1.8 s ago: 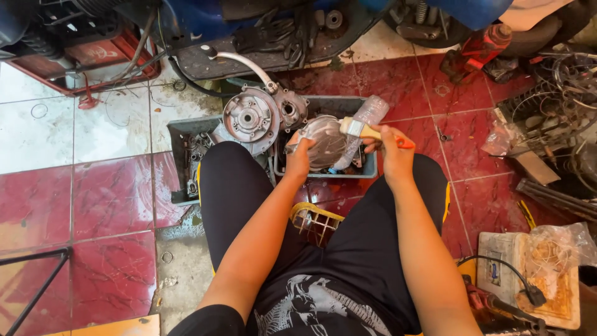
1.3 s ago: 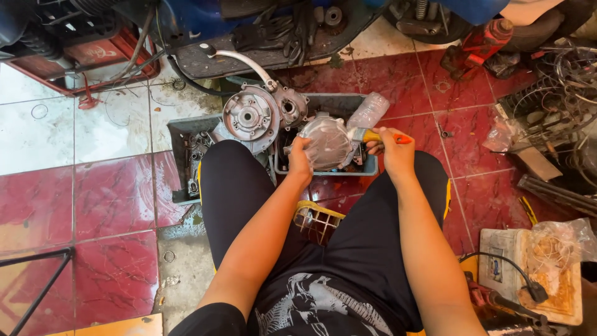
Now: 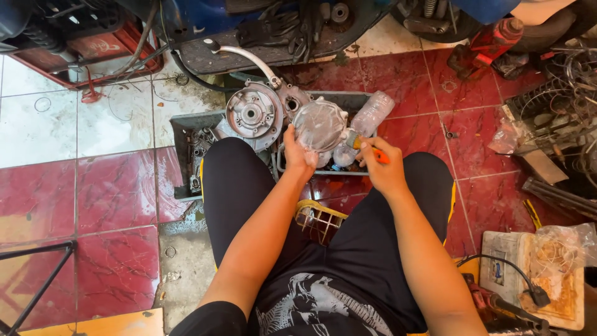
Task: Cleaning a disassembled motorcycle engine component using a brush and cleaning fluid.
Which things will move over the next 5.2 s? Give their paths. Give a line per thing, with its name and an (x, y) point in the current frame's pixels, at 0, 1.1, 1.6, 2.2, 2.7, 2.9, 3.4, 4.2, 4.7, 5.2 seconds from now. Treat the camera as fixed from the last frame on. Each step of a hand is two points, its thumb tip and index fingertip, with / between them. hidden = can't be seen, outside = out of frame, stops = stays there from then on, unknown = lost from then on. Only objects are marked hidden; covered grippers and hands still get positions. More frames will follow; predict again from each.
round silver metal engine cover: (320, 126) (320, 126) (317, 128) (326, 135) (323, 139) (325, 136) (322, 135) (318, 135) (335, 139) (335, 145)
paintbrush with yellow and orange handle: (365, 147) (372, 145) (343, 161) (353, 144) (350, 159) (337, 158) (348, 150) (339, 157) (376, 135) (362, 148)
left hand: (291, 123)/(309, 123) (292, 125)/(309, 122) (295, 123)/(304, 127) (311, 128)/(310, 137) (303, 127)/(310, 138) (305, 127)/(300, 142) (292, 123)/(304, 139) (291, 122)/(295, 140) (333, 134)/(309, 130) (340, 158)/(327, 148)
right hand: (362, 144)/(357, 142) (386, 134)/(366, 135) (334, 161)/(333, 159) (354, 137)/(347, 147) (343, 160)/(348, 169) (332, 158)/(327, 162) (351, 144)/(345, 153) (335, 153)/(329, 159) (376, 127)/(368, 129) (362, 141)/(351, 140)

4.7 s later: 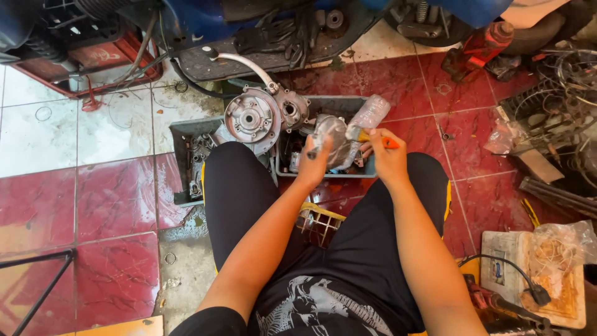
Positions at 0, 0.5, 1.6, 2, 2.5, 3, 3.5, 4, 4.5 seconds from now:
round silver metal engine cover: (332, 143) (332, 149) (333, 148) (323, 142) (323, 144) (330, 148) (319, 140) stops
paintbrush with yellow and orange handle: (372, 138) (358, 151) (378, 138) (374, 137) (370, 138) (364, 140) (341, 161) (332, 161) (360, 142)
left hand: (330, 138)/(307, 135) (337, 161)/(324, 152) (336, 153)/(330, 150) (316, 143)/(308, 133) (313, 136)/(298, 140) (321, 135)/(309, 136) (299, 130)/(294, 140) (300, 130)/(293, 146) (290, 125)/(298, 135)
right hand: (371, 130)/(364, 132) (358, 143)/(348, 143) (381, 127)/(372, 128) (383, 129)/(369, 128) (374, 129)/(364, 130) (359, 135)/(352, 141) (338, 155)/(330, 161) (328, 158)/(326, 165) (362, 134)/(352, 138)

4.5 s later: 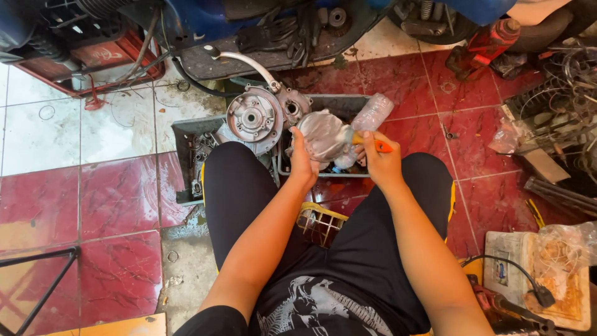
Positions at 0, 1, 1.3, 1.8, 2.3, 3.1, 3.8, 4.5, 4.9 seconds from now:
round silver metal engine cover: (322, 135) (313, 132) (311, 131) (317, 134) (323, 140) (328, 142) (330, 142) (341, 149) (328, 141)
paintbrush with yellow and orange handle: (364, 141) (347, 151) (333, 163) (369, 146) (385, 133) (388, 139) (371, 140) (376, 133) (376, 141)
left hand: (293, 123)/(301, 134) (277, 126)/(301, 128) (271, 125)/(298, 127) (291, 130)/(305, 128) (297, 133)/(308, 129) (308, 134)/(306, 133) (336, 142)/(328, 153) (346, 150)/(334, 161) (333, 142)/(324, 152)
right hand: (366, 133)/(356, 137) (340, 157)/(339, 145) (330, 165)/(323, 160) (372, 137)/(362, 138) (400, 125)/(382, 122) (388, 132)/(380, 130) (368, 139)/(362, 135) (396, 124)/(374, 127) (388, 133)/(377, 133)

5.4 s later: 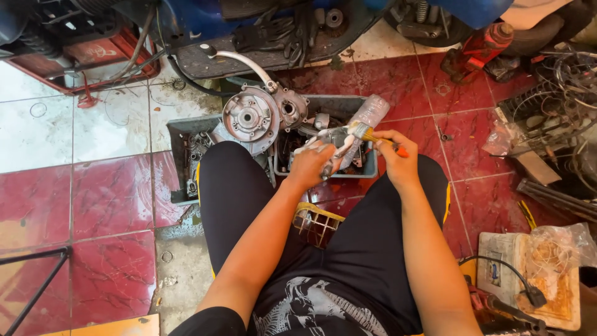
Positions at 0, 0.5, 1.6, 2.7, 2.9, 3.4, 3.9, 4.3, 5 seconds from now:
paintbrush with yellow and orange handle: (378, 138) (371, 136) (362, 142) (360, 143) (368, 142) (358, 151) (359, 147) (355, 152) (352, 151)
left hand: (331, 168)/(330, 154) (335, 147)/(327, 148) (333, 151)/(325, 150) (334, 151)/(330, 145) (334, 151)/(330, 145) (341, 158)/(324, 157) (335, 152)/(328, 145) (341, 151)/(330, 137) (330, 159)/(323, 146)
right hand: (377, 142)/(374, 134) (371, 143)/(368, 128) (359, 141)/(355, 146) (360, 138)/(356, 141) (375, 132)/(366, 136) (358, 143)/(354, 152) (361, 141)/(356, 149) (357, 146)/(351, 152) (353, 147)/(349, 147)

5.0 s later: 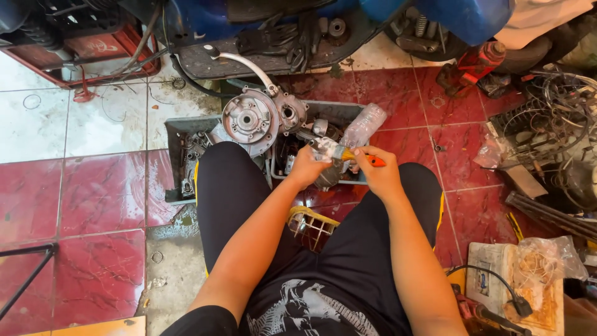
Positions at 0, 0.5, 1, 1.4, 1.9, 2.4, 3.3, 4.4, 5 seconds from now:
round silver metal engine cover: (326, 161) (323, 161) (325, 147) (326, 148) (311, 145) (308, 148) (327, 159) (331, 156) (326, 149)
paintbrush with yellow and orange handle: (354, 156) (345, 157) (364, 155) (360, 160) (368, 155) (359, 161) (356, 149) (364, 152) (365, 150)
left hand: (329, 163)/(322, 151) (336, 159)/(319, 140) (327, 158)/(322, 151) (320, 160)/(320, 157) (321, 165)/(320, 160) (316, 162)/(322, 158) (337, 163)/(328, 160) (337, 156)/(328, 147) (332, 149)/(322, 143)
right hand: (354, 152)/(350, 151) (344, 154)/(339, 156) (374, 148)/(364, 149) (364, 154)/(356, 155) (362, 150)/(363, 150) (350, 161)/(348, 162) (355, 147)/(349, 143) (364, 145)/(358, 143) (366, 145)/(359, 141)

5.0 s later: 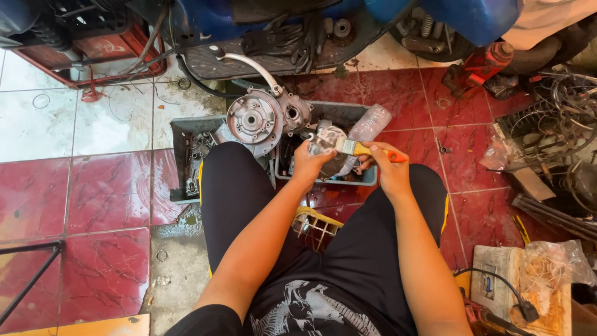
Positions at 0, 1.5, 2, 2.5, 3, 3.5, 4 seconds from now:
paintbrush with yellow and orange handle: (368, 151) (370, 151) (372, 148) (376, 146) (372, 147) (377, 140) (377, 141)
left hand: (336, 150)/(326, 143) (320, 152)/(317, 150) (326, 154)/(323, 155) (330, 158)/(327, 161) (309, 143)/(311, 152) (300, 139)/(307, 140) (307, 145)/(310, 143)
right hand: (370, 147)/(363, 142) (371, 145)/(364, 143) (375, 142)/(366, 140) (377, 140)/(371, 137) (371, 144)/(365, 140) (380, 138)/(372, 131) (384, 138)/(375, 132)

